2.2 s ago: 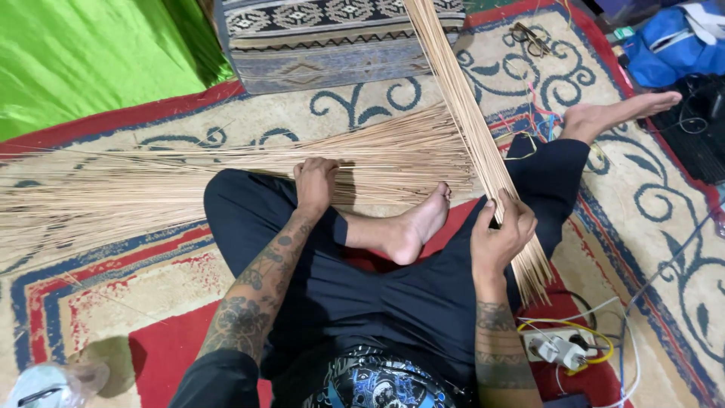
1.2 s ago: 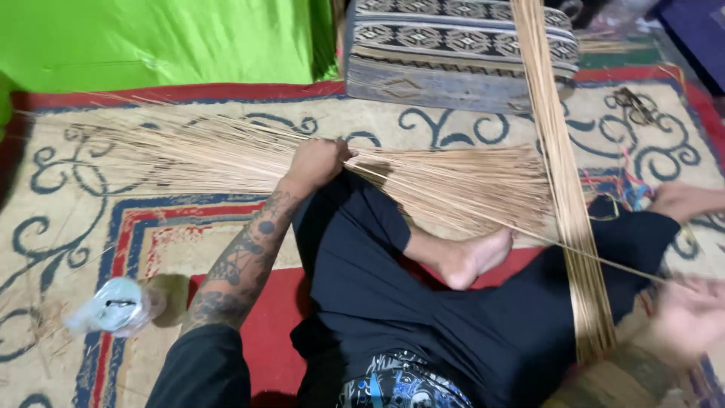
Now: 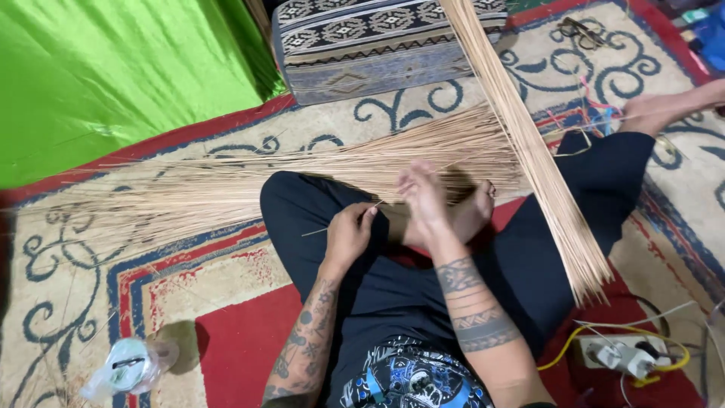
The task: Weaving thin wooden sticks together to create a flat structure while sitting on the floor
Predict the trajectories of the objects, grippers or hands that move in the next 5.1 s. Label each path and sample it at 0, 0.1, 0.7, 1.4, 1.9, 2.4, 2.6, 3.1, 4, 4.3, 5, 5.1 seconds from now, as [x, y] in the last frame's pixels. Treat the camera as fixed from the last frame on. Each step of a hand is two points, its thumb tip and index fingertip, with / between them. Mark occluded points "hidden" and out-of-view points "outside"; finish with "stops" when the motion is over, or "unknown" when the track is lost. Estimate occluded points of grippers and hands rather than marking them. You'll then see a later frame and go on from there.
long thin wooden stick: [510, 153] [489, 140] [465, 157] [448, 124] [410, 107] [388, 134] [382, 132] [382, 139] [373, 156] [362, 151] [376, 152] [368, 160]
left hand: [372, 207]/[375, 208] [381, 209]/[385, 212] [383, 218]/[387, 216] [351, 162]/[350, 154] [324, 130]/[318, 123] [305, 140]/[301, 133] [332, 126]/[335, 113] [347, 147]/[343, 138] [368, 160]/[366, 150] [267, 175]/[264, 175] [337, 163]/[336, 156] [347, 163]/[347, 159]
right hand: [409, 170]/[412, 165] [381, 190]/[376, 186] [430, 172]/[419, 177] [402, 143]/[398, 140] [410, 108]/[399, 105] [408, 132]/[398, 129] [409, 132]/[398, 129] [415, 133]/[404, 130] [405, 138]/[396, 139] [468, 121]/[456, 120] [435, 131]/[425, 131] [417, 138]/[407, 138]

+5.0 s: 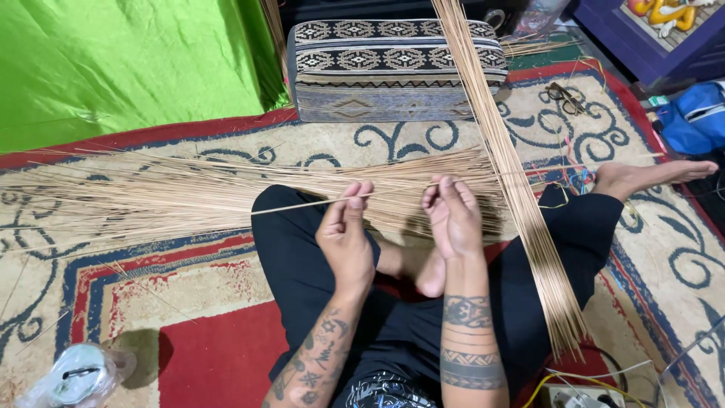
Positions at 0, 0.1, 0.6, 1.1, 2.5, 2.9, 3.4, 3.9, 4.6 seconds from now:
long thin wooden stick: [391, 189] [381, 196] [362, 184] [347, 188] [322, 192] [327, 188] [357, 203] [330, 205] [306, 203]
left hand: [355, 196]/[355, 189] [363, 198]/[364, 194] [306, 186]/[301, 179] [324, 185]/[320, 177] [344, 191]/[341, 184] [335, 189]/[333, 180] [375, 202]/[372, 192] [372, 201]/[370, 193] [352, 197]/[346, 186]
right hand: [448, 178]/[437, 175] [430, 182]/[420, 180] [462, 179]/[455, 172] [401, 195]/[393, 186] [417, 188]/[408, 189] [430, 184]/[414, 182] [404, 195]/[391, 194] [405, 191]/[391, 192] [437, 185]/[424, 177]

